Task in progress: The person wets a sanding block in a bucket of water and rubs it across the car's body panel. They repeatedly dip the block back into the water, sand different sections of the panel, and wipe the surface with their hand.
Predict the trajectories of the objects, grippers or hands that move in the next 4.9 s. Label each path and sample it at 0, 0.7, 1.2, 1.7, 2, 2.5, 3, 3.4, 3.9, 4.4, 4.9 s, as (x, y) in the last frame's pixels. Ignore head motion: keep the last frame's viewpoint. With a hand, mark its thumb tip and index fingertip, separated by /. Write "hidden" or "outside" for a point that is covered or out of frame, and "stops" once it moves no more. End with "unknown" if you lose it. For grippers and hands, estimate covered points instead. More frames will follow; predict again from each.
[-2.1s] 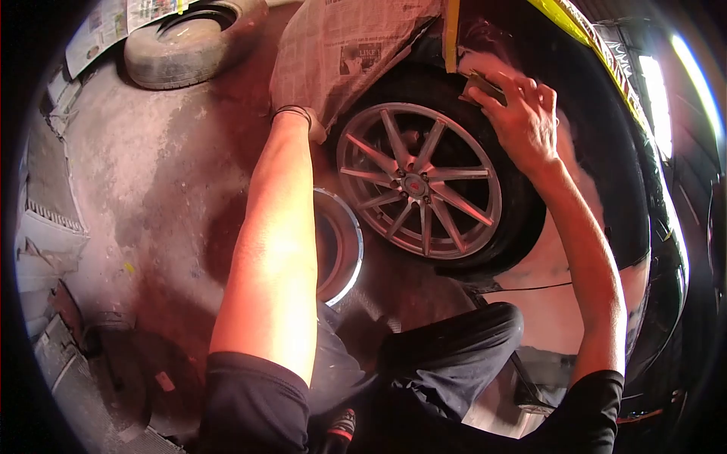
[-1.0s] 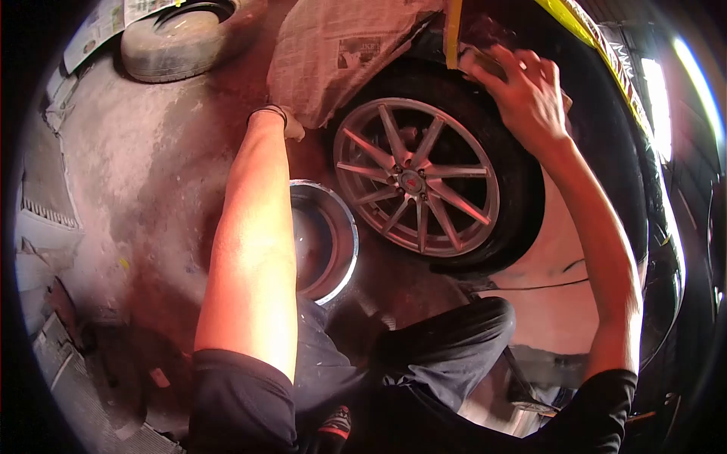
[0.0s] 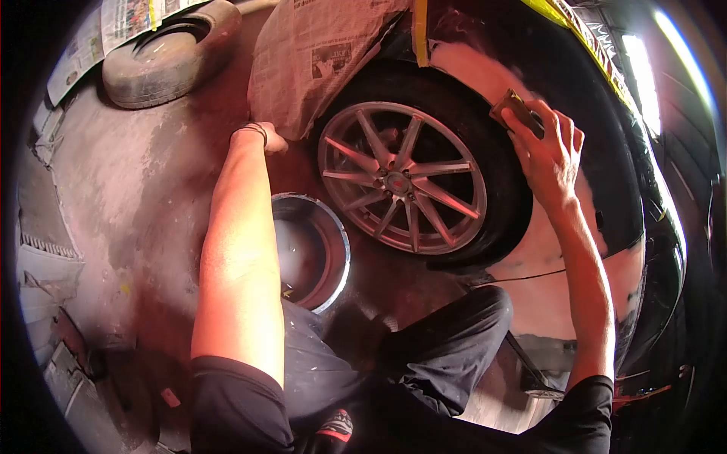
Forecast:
sanding block wrapped in dark sandpaper: (527, 125) (500, 70) (498, 86) (506, 83) (476, 68) (476, 67) (486, 64) (501, 88) (507, 79) (463, 248) (456, 284)
left hand: (282, 155)/(271, 149) (289, 154)/(274, 154) (290, 153)/(276, 153) (286, 149)/(272, 149) (293, 145)/(279, 144) (303, 149)/(287, 146) (311, 149)/(297, 141) (308, 142)/(293, 143) (326, 128)/(313, 125) (456, 64)/(412, 23) (548, 145)/(525, 93)
right hand: (511, 127)/(502, 107) (484, 78)/(459, 57) (489, 98)/(466, 85) (493, 96)/(474, 84) (458, 76)/(435, 58) (459, 79)/(436, 60) (478, 83)/(448, 57) (492, 100)/(464, 76) (495, 95)/(472, 67) (449, 263)/(444, 243) (448, 298)/(438, 285)

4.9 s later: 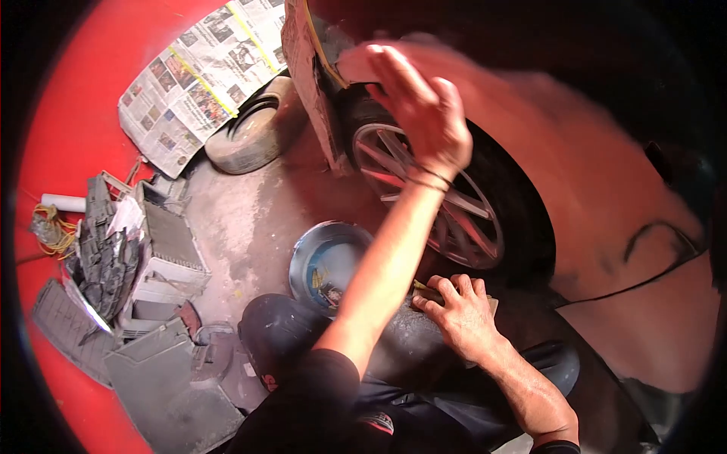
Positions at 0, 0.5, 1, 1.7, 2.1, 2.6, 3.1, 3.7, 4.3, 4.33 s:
sanding block wrapped in dark sandpaper: (454, 302) (462, 307) (470, 316) (459, 315) (459, 311) (422, 160) (352, 58) (354, 58) (354, 71) (346, 64)
left hand: (450, 79)/(382, 50) (337, 113)/(318, 98) (336, 265)/(340, 268) (385, 49)/(352, 26) (295, 204)/(283, 199) (318, 170)/(315, 167) (331, 182)/(326, 179) (324, 190)/(321, 181) stops
right hand: (444, 319)/(420, 300) (451, 325)/(431, 310) (459, 337)/(439, 321) (446, 334)/(430, 319) (448, 326)/(433, 304) (417, 187)/(392, 150) (365, 79)/(330, 78) (367, 79)/(326, 76) (361, 83)/(329, 82) (354, 80)/(325, 79)

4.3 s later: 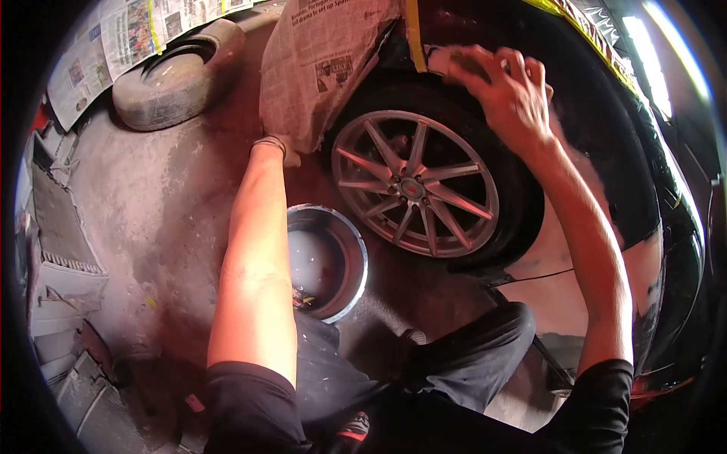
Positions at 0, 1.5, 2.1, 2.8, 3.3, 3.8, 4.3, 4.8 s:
sanding block wrapped in dark sandpaper: (495, 77) (491, 85) (495, 77) (484, 63) (483, 71) (510, 86) (524, 60) (491, 47)
left hand: (299, 164)/(286, 155) (292, 167)/(281, 156) (298, 168)/(286, 155) (308, 167)/(292, 156) (307, 164)/(294, 151) (315, 167)/(298, 156) (305, 171)/(291, 157) (305, 168)/(285, 160)
right hand: (487, 91)/(457, 69) (483, 96)/(451, 74) (490, 93)/(464, 70) (468, 76)/(441, 54) (467, 86)/(438, 70) (508, 102)/(474, 85) (521, 73)/(493, 57) (497, 68)/(465, 57)

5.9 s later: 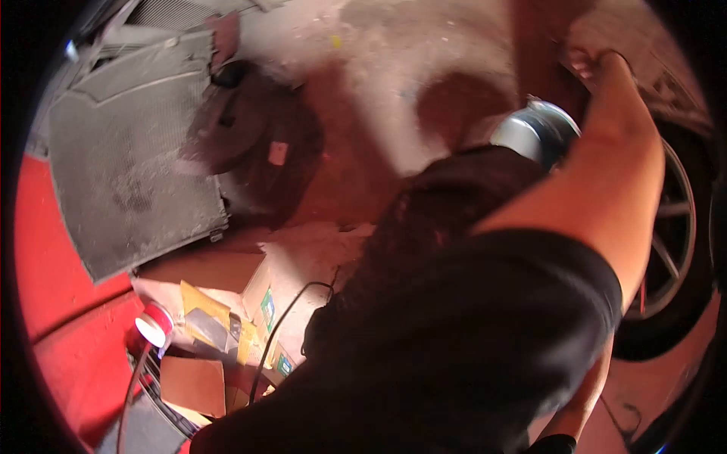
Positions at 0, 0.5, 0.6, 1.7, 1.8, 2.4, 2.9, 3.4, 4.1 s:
sanding block wrapped in dark sandpaper: (657, 197) (552, 162) (643, 208) hidden hidden hidden hidden hidden hidden
left hand: (571, 81)/(563, 71) (550, 43)/(545, 35) (565, 59)/(558, 49) unknown
right hand: (570, 202)/(563, 177) (545, 167)/(543, 156) (631, 208)/(629, 180) unknown

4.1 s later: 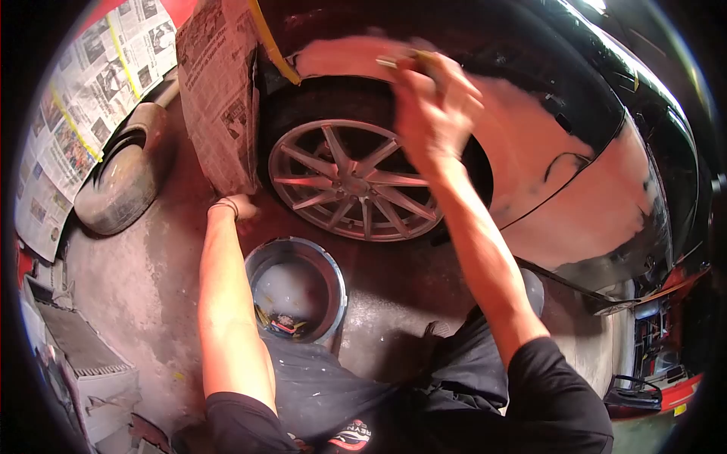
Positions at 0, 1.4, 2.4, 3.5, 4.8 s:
sanding block wrapped in dark sandpaper: (429, 75) (371, 70) (472, 234) (422, 82) (355, 56)
left hand: (257, 216)/(253, 222) (279, 211)/(272, 216) (459, 220)/(461, 192) (437, 87)/(416, 73) (368, 51)/(355, 61)
right hand: (401, 88)/(401, 68) (358, 85)/(357, 69) (487, 212)/(468, 214) (448, 266)/(441, 262) (437, 260)/(432, 256)

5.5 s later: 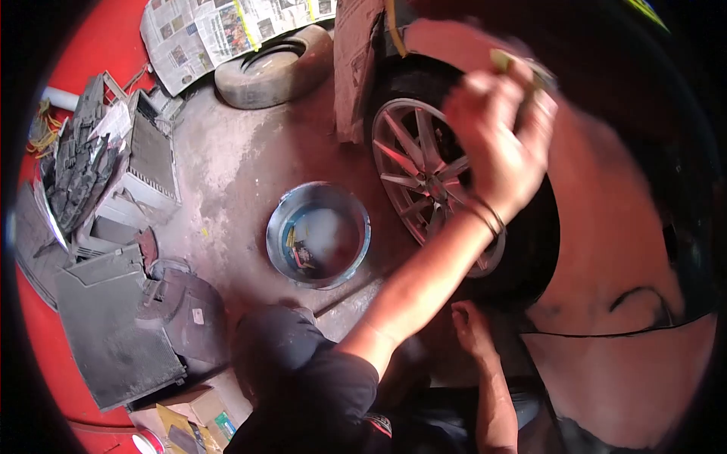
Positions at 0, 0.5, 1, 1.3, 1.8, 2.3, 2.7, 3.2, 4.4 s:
sanding block wrapped in dark sandpaper: (525, 82) (533, 102) (475, 71) (470, 72) (463, 61) (442, 22) (477, 34) (478, 62) (340, 109)
left hand: (546, 102)/(525, 78) (551, 121)/(530, 86) (494, 77)/(473, 62) (489, 79)/(470, 66) (482, 66)/(460, 49) (462, 22)/(446, 19) (503, 31)/(498, 25) (498, 68)/(477, 60) (308, 85)/(316, 89)
right hand: (456, 315)/(456, 307) (452, 308)/(451, 300) (450, 308)/(449, 301) (449, 313)/(449, 304) (452, 312)/(451, 303) (459, 318)/(457, 310) (458, 320)/(455, 312) (457, 323)/(454, 315) (553, 210)/(559, 153)

